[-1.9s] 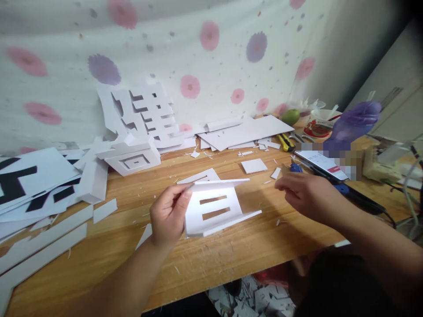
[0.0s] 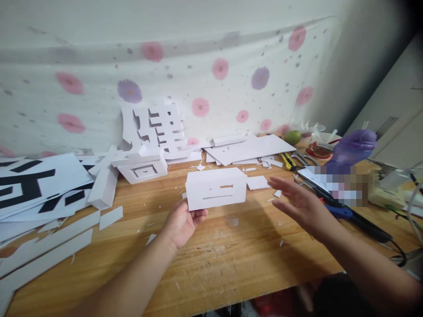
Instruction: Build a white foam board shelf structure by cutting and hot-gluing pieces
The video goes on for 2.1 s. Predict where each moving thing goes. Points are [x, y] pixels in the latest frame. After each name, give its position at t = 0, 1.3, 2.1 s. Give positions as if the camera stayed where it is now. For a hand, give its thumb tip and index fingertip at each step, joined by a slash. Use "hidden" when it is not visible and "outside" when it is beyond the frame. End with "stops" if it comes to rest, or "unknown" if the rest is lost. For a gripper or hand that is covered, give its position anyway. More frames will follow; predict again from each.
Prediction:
U-shaped slotted foam board assembly: [216, 189] [234, 234] [234, 234]
left hand: [199, 199]/[202, 197] [206, 212]/[204, 217] [195, 202]/[189, 215]
right hand: [273, 199]/[270, 180] [266, 221]/[266, 224] [225, 168]/[225, 164]

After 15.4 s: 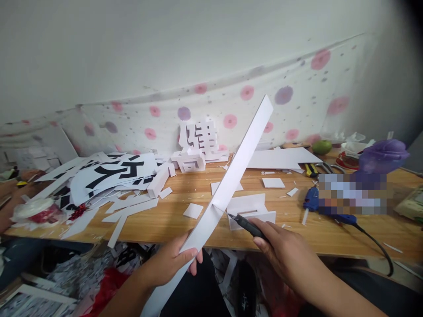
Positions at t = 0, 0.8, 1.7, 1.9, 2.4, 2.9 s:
long white foam board strip: [214, 211] [219, 212] [225, 207] [222, 215] [216, 209] [210, 199]
black utility knife: [251, 228] [253, 230] [250, 234] [251, 236] [257, 238] [294, 197]
left hand: [200, 248]/[200, 259] [204, 256]/[208, 264] [211, 263]/[216, 229] [210, 264]/[215, 232] [203, 257]/[209, 229] [200, 242]/[208, 242]
right hand: [256, 236]/[246, 222] [258, 239]/[246, 224] [257, 245]/[249, 234] [258, 245]/[249, 233] [267, 250]/[258, 235] [302, 206]/[302, 202]

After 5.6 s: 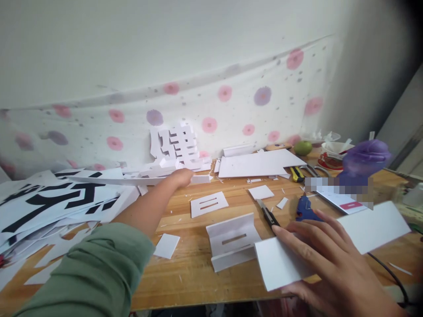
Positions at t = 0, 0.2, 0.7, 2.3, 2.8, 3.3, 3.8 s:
long white foam board strip: [135, 180] [130, 185] [160, 191] stops
shorter white foam board strip: [334, 245] [328, 238] [310, 208] [247, 218] [250, 220] [253, 221] [258, 221]
left hand: [196, 180]/[195, 175] [198, 179]/[196, 173] [214, 210]/[216, 203] [204, 234]/[199, 239] [208, 232]/[205, 241] [209, 232]/[206, 241] [216, 233]/[215, 240]
right hand: [284, 278]/[277, 231] [281, 269]/[274, 223] [266, 227]/[257, 199] unknown

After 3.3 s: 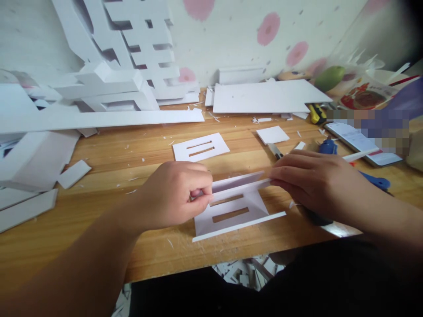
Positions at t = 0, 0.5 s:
left hand: [208, 192]/[204, 204] [221, 193]/[218, 201]

